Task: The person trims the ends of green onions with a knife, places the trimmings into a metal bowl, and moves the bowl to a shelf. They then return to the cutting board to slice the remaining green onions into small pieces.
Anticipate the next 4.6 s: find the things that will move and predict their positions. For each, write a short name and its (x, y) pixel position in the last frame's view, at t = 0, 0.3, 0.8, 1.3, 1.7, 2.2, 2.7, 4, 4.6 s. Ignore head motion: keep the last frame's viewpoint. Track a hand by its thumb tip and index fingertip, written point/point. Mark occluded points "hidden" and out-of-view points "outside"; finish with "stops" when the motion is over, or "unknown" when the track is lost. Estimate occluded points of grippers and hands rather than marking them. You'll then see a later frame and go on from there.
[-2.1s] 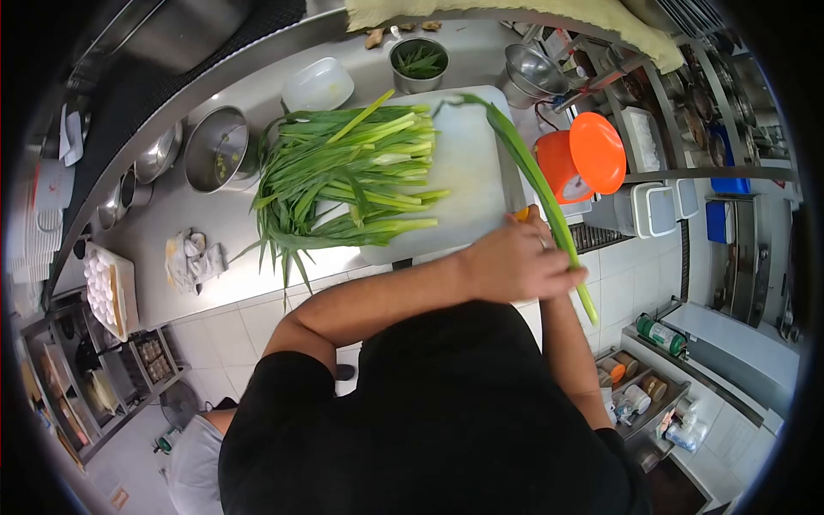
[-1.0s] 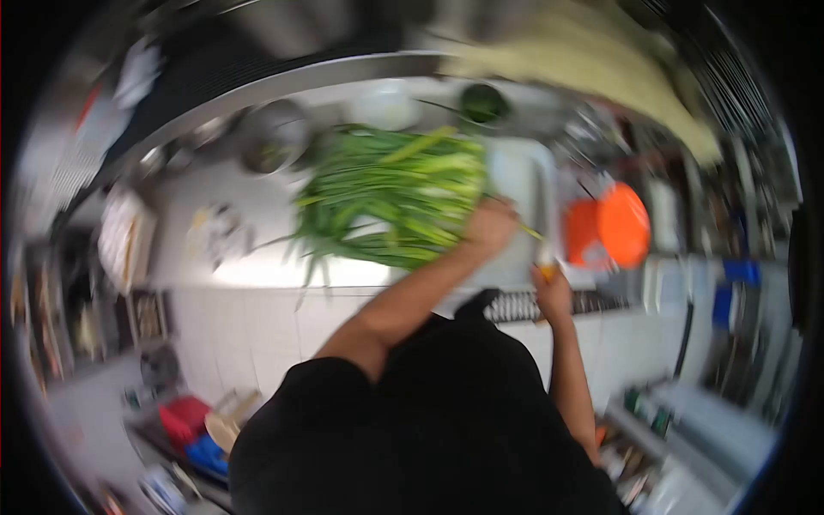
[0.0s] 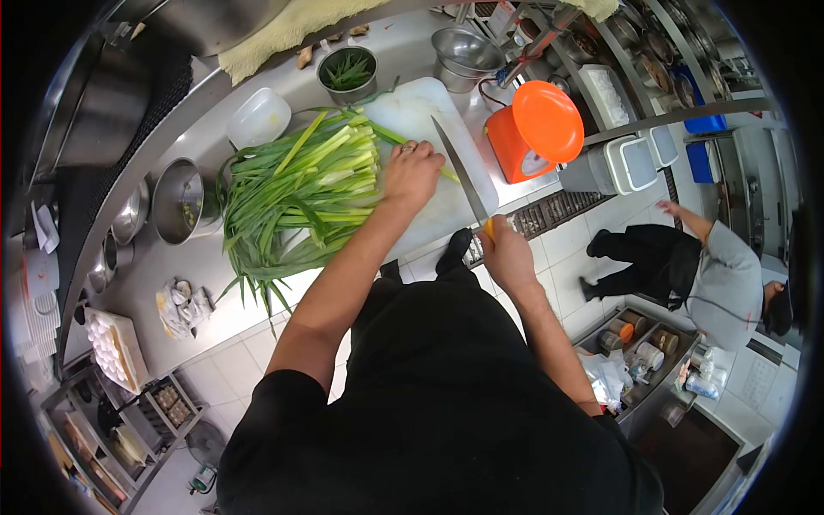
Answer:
knife with orange handle: (471, 193) (480, 191) (480, 187) (486, 195) (486, 193) (468, 174) (462, 171) (446, 156) (441, 152)
green onion stalk: (393, 138) (399, 140) (395, 139) (395, 126) (379, 162) (384, 177) stops
left hand: (434, 170)/(438, 168) (438, 165)/(445, 160) (436, 167)/(440, 159) (454, 157)/(456, 158) (420, 166)/(413, 161) (423, 174)/(424, 167) (426, 173)/(442, 162) stops
right hand: (481, 233)/(494, 230) (485, 229)/(498, 226) (486, 224)/(499, 221) (492, 230)/(506, 229) (495, 231)/(508, 230) (477, 212)/(490, 204) (474, 205)/(486, 198) (459, 195)/(471, 188) (454, 193)/(465, 187)

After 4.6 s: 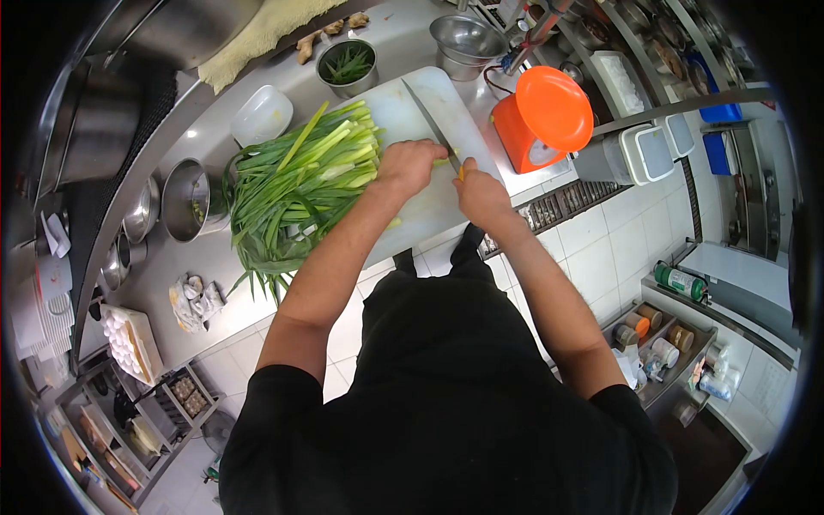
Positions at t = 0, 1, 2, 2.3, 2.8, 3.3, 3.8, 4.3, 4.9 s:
knife with orange handle: (444, 143) (439, 146) (436, 151) (435, 151) (433, 155) (432, 153) (434, 160) stops
left hand: (429, 164)/(442, 157) (428, 164)/(434, 159) (417, 168)/(425, 162) (418, 169)/(423, 162) (423, 167)/(427, 164) (422, 168)/(425, 167) (416, 173)/(420, 171) stops
right hand: (458, 184)/(470, 178) (450, 184)/(462, 177) (448, 188)/(459, 179) (447, 190)/(458, 182) (447, 193)/(458, 185) (447, 192)/(458, 184) (447, 200)/(458, 193) (444, 198)/(454, 191) (439, 201)/(452, 193)

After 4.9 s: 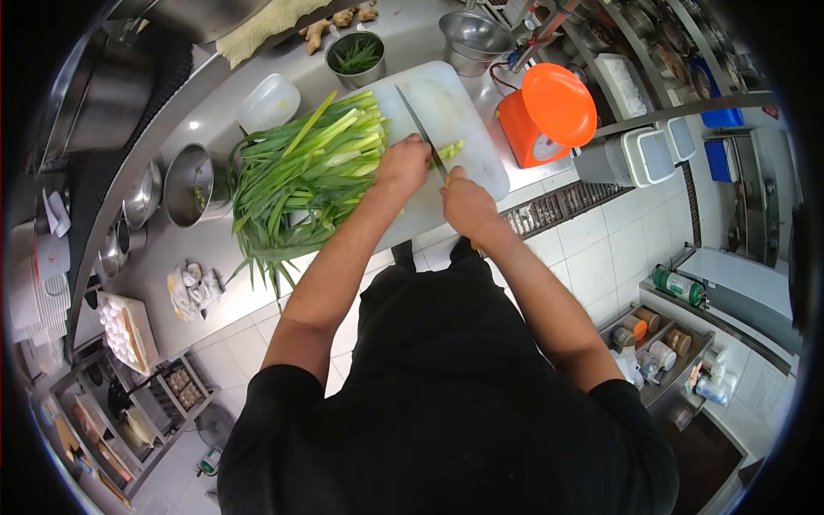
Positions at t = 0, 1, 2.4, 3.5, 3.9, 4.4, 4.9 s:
knife with orange handle: (434, 151) (482, 190) (351, 169) (274, 202) (349, 192) (484, 188) (490, 191)
green onion stalk: (384, 176) (371, 192) (371, 192) (371, 192) (371, 192) (377, 180) (394, 180)
chopped green onion stem pieces: (451, 151) (450, 152) (319, 119) (200, 190) stops
left hand: (421, 161)/(424, 161) (441, 168)/(456, 135) (300, 146)/(285, 122) (241, 179)/(177, 178) (174, 230)/(159, 239) (401, 181)/(399, 173) (446, 170)/(448, 166)
right hand: (444, 191)/(456, 184) (481, 217)/(495, 226) (361, 203)/(386, 197) (295, 224)/(313, 220) (372, 223)/(394, 223) (485, 216)/(498, 225) (493, 220)/(506, 230)

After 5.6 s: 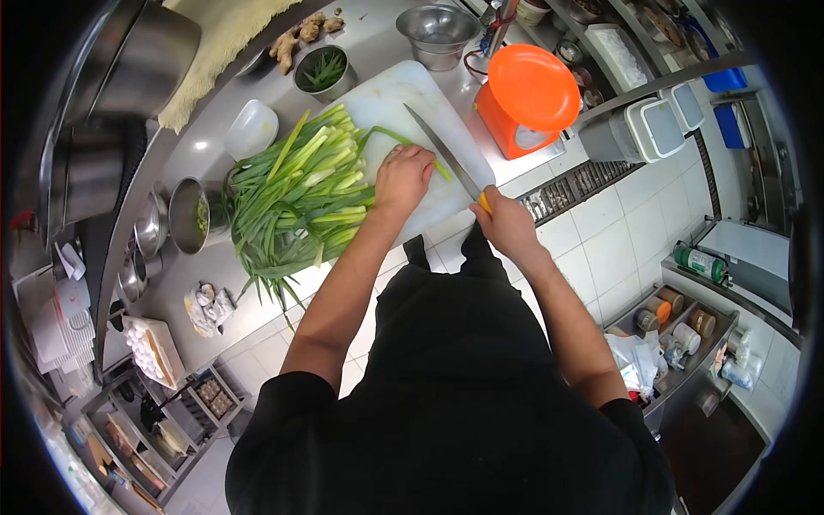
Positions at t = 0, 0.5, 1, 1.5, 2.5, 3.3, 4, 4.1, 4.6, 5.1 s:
knife with orange handle: (463, 176) (463, 179) (439, 153) (437, 157) (431, 152) (427, 150) (427, 151) (428, 151) (439, 172) (426, 156)
green onion stalk: (399, 139) (392, 138) (399, 140) (402, 139) (397, 139) (393, 145) (384, 129) stops
left hand: (432, 166)/(432, 160) (431, 162)/(430, 156) (430, 165)/(431, 159) (433, 170)/(434, 164) (419, 161)/(421, 158) stops
right hand: (473, 209)/(490, 204) (481, 217)/(495, 210) (460, 190)/(474, 180) (456, 192)/(471, 184) (451, 188)/(464, 178) (443, 187)/(457, 177) (445, 188)/(460, 177) (446, 188)/(461, 177) (455, 207)/(470, 198) (443, 192)/(457, 183)

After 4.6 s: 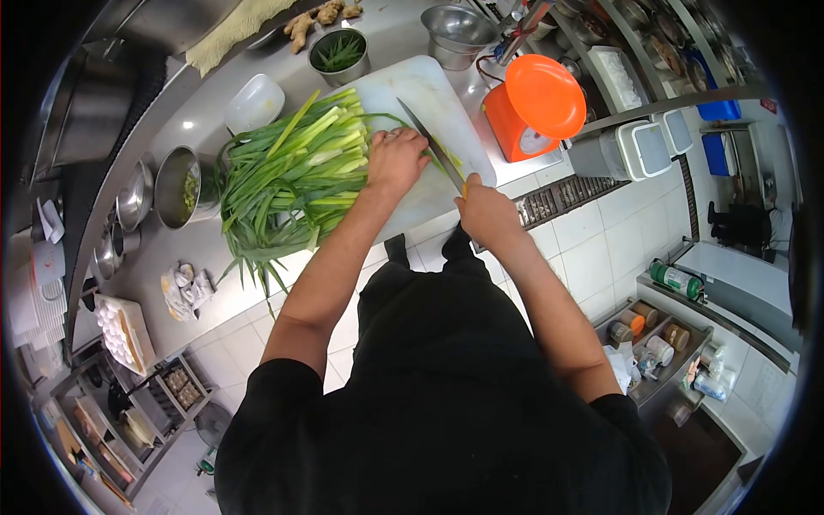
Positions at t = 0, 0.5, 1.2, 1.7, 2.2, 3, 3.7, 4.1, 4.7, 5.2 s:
knife with orange handle: (447, 165) (434, 149) (439, 166) (427, 142) (438, 155) (421, 140) (432, 159) (418, 143) (423, 155) (413, 137)
green onion stalk: (393, 120) (395, 123) (390, 125) (391, 132) (382, 131) (384, 134) (383, 137) (386, 136) (389, 143) (394, 147)
left hand: (426, 159)/(423, 149) (427, 165)/(426, 153) (418, 155)/(419, 151) (424, 164)/(426, 160) (414, 153)/(415, 144) (418, 161)/(418, 153) (408, 154)/(407, 149) (407, 156)/(409, 151) (404, 154)/(406, 142) (405, 161)/(410, 151)
right hand: (460, 201)/(474, 194) (447, 186)/(461, 179) (451, 204)/(466, 197) (438, 178)/(454, 170) (451, 192)/(466, 182) (435, 174)/(446, 166) (449, 199)/(462, 186) (438, 179)/(448, 171) (437, 194)/(451, 184) (427, 173)/(440, 166)

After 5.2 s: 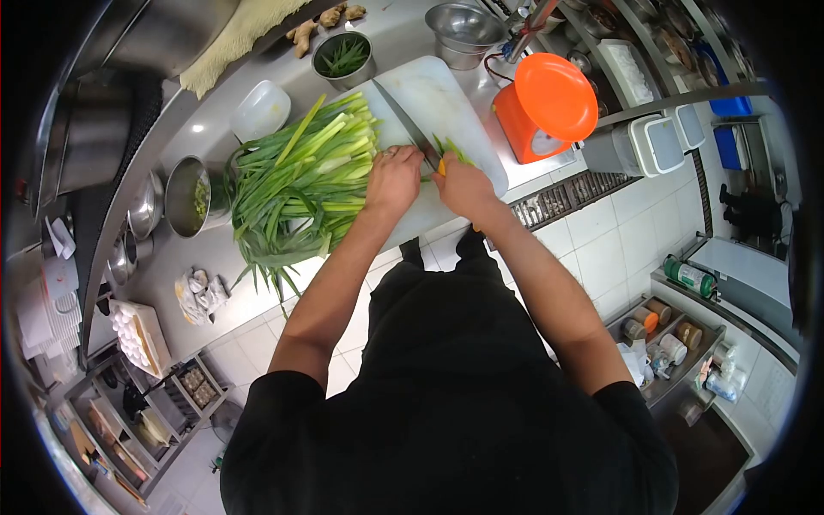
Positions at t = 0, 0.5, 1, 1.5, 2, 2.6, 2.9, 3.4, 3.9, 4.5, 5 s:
knife with orange handle: (422, 142) (514, 205) (481, 217) (457, 181) (405, 76) (474, 170) (474, 168) (470, 153) (478, 171) (476, 171) (474, 190)
sliced green onion leaf strips: (451, 152) (451, 152) (450, 156) (407, 116) (336, 58) stops
dark green onion leaf: hidden hidden hidden (376, 188) (376, 188) (364, 189) (383, 191) (461, 139) (420, 136) (406, 137) (403, 131)
left hand: (414, 166)/(420, 155) (424, 158)/(414, 153) (453, 160)/(432, 154) (413, 118)/(397, 114) (330, 62)/(316, 60) (401, 187)/(403, 184) (430, 194)/(435, 187) (509, 225)/(525, 210) (442, 187)/(452, 180) (434, 171)/(436, 168) (439, 166)/(440, 162)
right hand: (437, 178)/(450, 170) (513, 235)/(526, 241) (484, 249)/(504, 255) (464, 215)/(485, 217) (421, 111)/(439, 102) (480, 205)/(497, 203) (481, 204)/(497, 204) (484, 211)/(492, 199) (484, 206)/(500, 206) (483, 205)/(501, 204) (488, 228)/(502, 220)

